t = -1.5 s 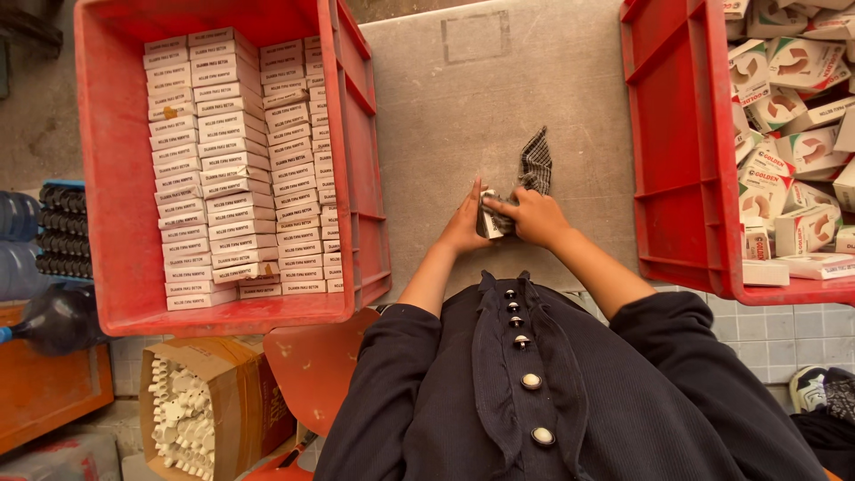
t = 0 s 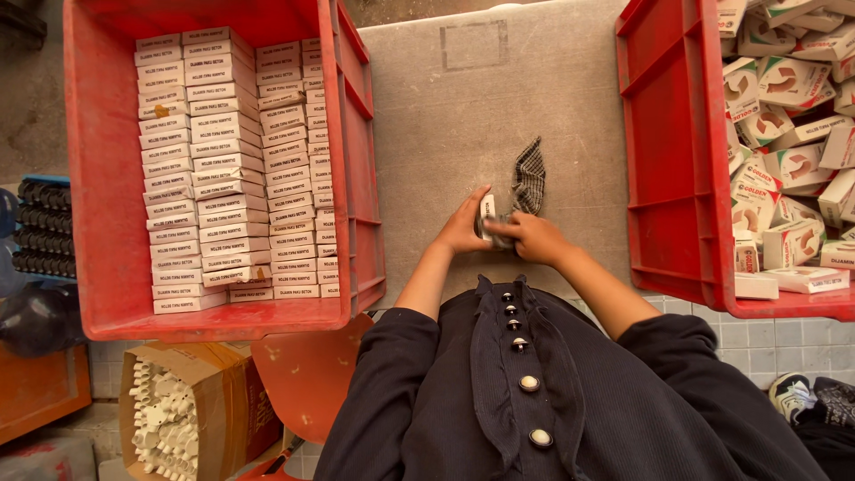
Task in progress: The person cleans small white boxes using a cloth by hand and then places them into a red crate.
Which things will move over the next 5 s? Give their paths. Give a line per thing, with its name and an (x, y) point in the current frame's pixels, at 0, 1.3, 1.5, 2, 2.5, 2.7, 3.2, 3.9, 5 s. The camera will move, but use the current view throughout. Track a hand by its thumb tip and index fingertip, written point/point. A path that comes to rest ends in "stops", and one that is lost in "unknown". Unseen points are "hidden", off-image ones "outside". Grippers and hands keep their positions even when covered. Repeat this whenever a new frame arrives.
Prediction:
dark checkered cloth: (528, 184) (531, 202) (516, 238) (522, 210) (525, 207) (522, 201) (572, 209) (565, 202) (558, 211)
small white printed box: (488, 215) (486, 218) (484, 213) (485, 216) (486, 213) (486, 217) (487, 224) (484, 220) (476, 229)
left hand: (497, 251)/(491, 185) (497, 255)/(487, 185) (493, 247)/(485, 185) (491, 250)/(488, 188) (488, 249)/(489, 186) (492, 250)/(486, 183) (486, 259)/(488, 186) (477, 253)/(472, 189) (477, 257)/(456, 188)
right hand: (519, 235)/(482, 226) (532, 203)/(520, 199) (496, 223)/(494, 211) (506, 248)/(481, 238) (505, 239)/(477, 234) (509, 225)/(477, 215) (571, 208)/(553, 194) (519, 233)/(486, 220) (489, 227)/(467, 203)

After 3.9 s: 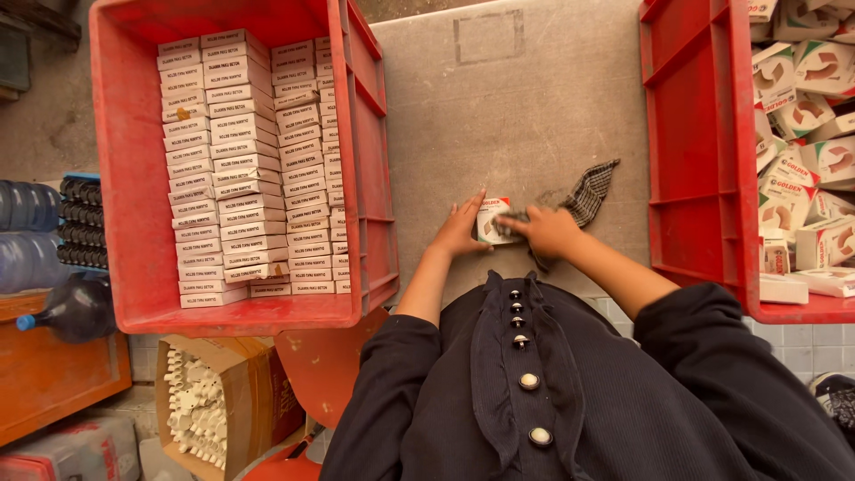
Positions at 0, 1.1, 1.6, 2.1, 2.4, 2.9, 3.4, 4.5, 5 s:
dark checkered cloth: (583, 199) (573, 212) (582, 204) (567, 213) stops
small white printed box: (496, 220) (488, 230) (487, 225) (486, 206) (377, 211) (218, 291) (250, 280) (264, 278) (261, 277)
left hand: (489, 253)/(484, 188) (489, 257)/(468, 188) (488, 257)/(466, 191) (508, 245)/(462, 190) (407, 253)/(341, 205) (210, 297)/(192, 293) (233, 274)/(237, 267) (237, 274)/(260, 230) (236, 280)/(267, 231)
right hand: (532, 233)/(498, 220) (501, 227)/(479, 203) (565, 247)/(537, 214) (525, 210)/(509, 209) (451, 233)/(437, 198) (238, 288)/(253, 276) (241, 268)/(282, 260) (276, 261)/(302, 259) (272, 256)/(291, 252)

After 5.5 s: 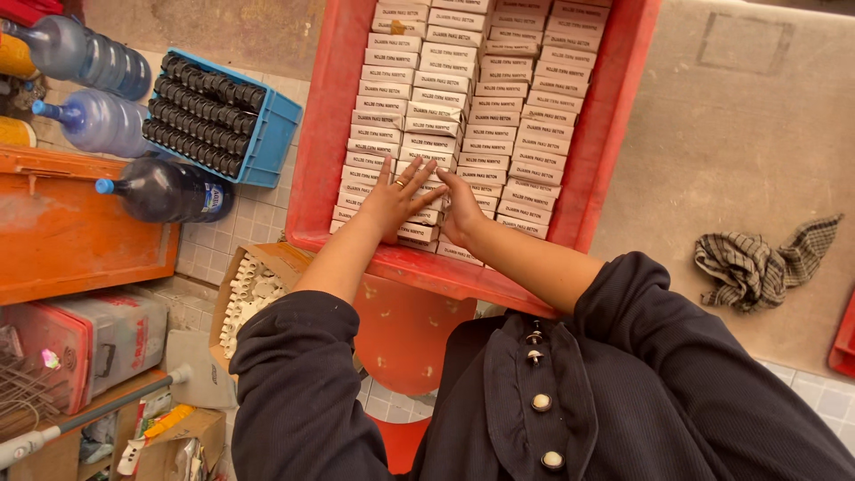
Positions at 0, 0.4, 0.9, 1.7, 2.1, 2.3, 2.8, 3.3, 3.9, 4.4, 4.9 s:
dark checkered cloth: (756, 267) (756, 267) (756, 267) (756, 267) (756, 267) (756, 267) (756, 267) (786, 268) (770, 255) (775, 259) (758, 264)
small white printed box: hidden hidden hidden outside outside outside (819, 236) (646, 261) (691, 259) (689, 261) (682, 260)
left hand: (388, 232)/(443, 186) (385, 243)/(441, 184) outside outside outside outside (793, 269)/(807, 198) (614, 278)/(654, 226) (675, 287)/(696, 215) stops
right hand: (442, 168)/(447, 180) (608, 182)/(558, 172) outside outside outside outside outside (706, 259)/(726, 224) (710, 261)/(693, 236) (716, 265)/(691, 230) (689, 256)/(687, 223)

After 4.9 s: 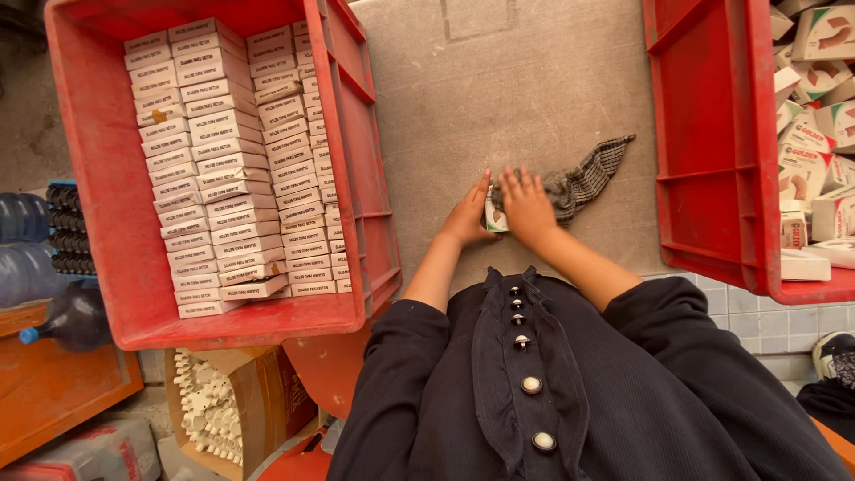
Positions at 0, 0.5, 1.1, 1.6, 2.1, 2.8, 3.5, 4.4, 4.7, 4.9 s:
dark checkered cloth: (574, 187) (578, 183) (572, 181) (574, 183) (569, 186) (565, 202) (563, 206) (570, 195) stops
small white printed box: (497, 212) (498, 212) (499, 217) (500, 216) (502, 209) (506, 210) (506, 210) (513, 202) stops
left hand: (499, 241)/(488, 169) (498, 241)/(488, 169) (496, 242)/(497, 170) (488, 231)/(510, 169) (490, 235)/(505, 169) (493, 239)/(498, 168) (495, 239)/(491, 169) (512, 236)/(508, 160) (513, 237)/(506, 159) (515, 238)/(513, 162)
right hand: (512, 205)/(498, 176) (515, 212)/(492, 183) (507, 218)/(495, 171) (514, 222)/(498, 203) (506, 226)/(490, 209) (513, 242)/(497, 217) (527, 252)/(504, 221) (543, 231)/(508, 219) (541, 223)/(507, 199) (549, 236)/(510, 224)

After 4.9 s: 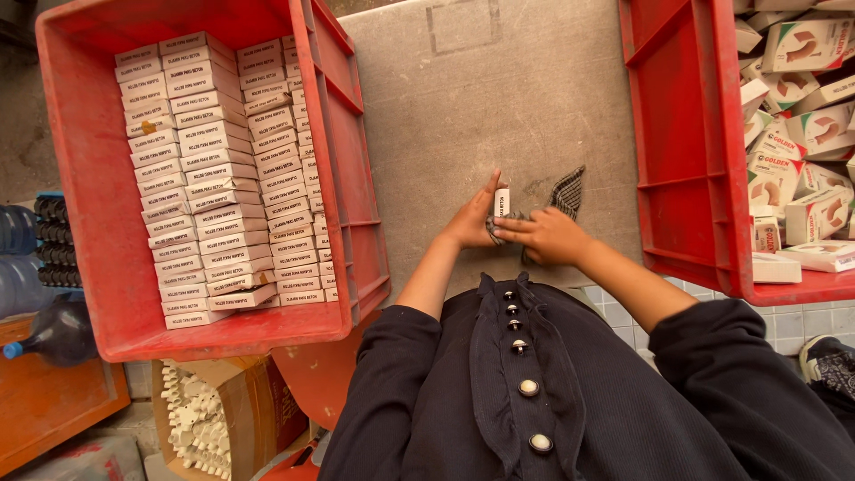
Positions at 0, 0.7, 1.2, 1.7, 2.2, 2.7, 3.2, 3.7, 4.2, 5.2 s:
dark checkered cloth: (561, 200) (567, 204) (565, 202) (560, 204) (558, 197) (558, 195) (557, 195) (555, 196) (551, 206) (559, 220)
small white printed box: (501, 210) (498, 212) (491, 219) (490, 212) (490, 210) (487, 210) (485, 209) (484, 210) (488, 210) (485, 217)
left hand: (501, 245)/(497, 171) (493, 246)/(505, 174) (479, 245)/(482, 177) (474, 244)/(480, 179) (479, 243)/(471, 175) (473, 241)/(469, 172) (472, 243)/(464, 173) (478, 243)/(463, 171) (474, 239)/(466, 173) (479, 247)/(467, 176)
right hand: (533, 243)/(496, 231) (567, 236)/(547, 220) (521, 237)/(487, 210) (526, 240)/(492, 226) (528, 225)/(482, 221) (517, 222)/(476, 207) (517, 222)/(473, 207) (511, 222)/(469, 205) (524, 246)/(477, 234) (493, 219)/(480, 203)

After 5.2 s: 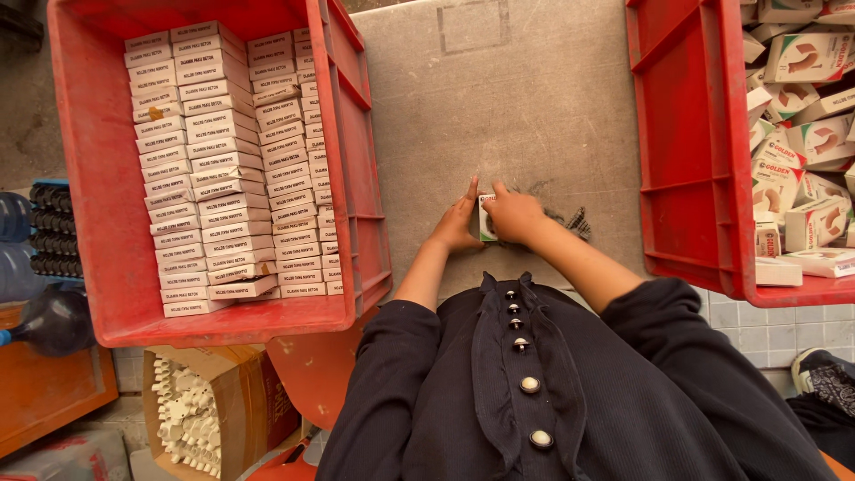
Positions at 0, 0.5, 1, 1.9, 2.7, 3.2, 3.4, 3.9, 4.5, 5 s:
dark checkered cloth: (564, 223) (542, 215) (545, 214) (558, 212) (556, 214) (570, 196) (546, 189) (546, 186) (546, 178) (547, 173)
left hand: (483, 247)/(474, 177) (483, 245)/(474, 180) (486, 247)/(477, 180) (486, 250)/(474, 180) (485, 250)/(474, 181) (502, 246)/(496, 171) stops
right hand: (499, 220)/(486, 204) (496, 251)/(492, 244) (511, 248)/(485, 245) (488, 223)/(479, 197) (520, 251)/(498, 232) (533, 226)/(509, 215) (526, 223)/(494, 217) (525, 224)/(495, 215) (525, 213)/(499, 196) (525, 212)/(499, 190)

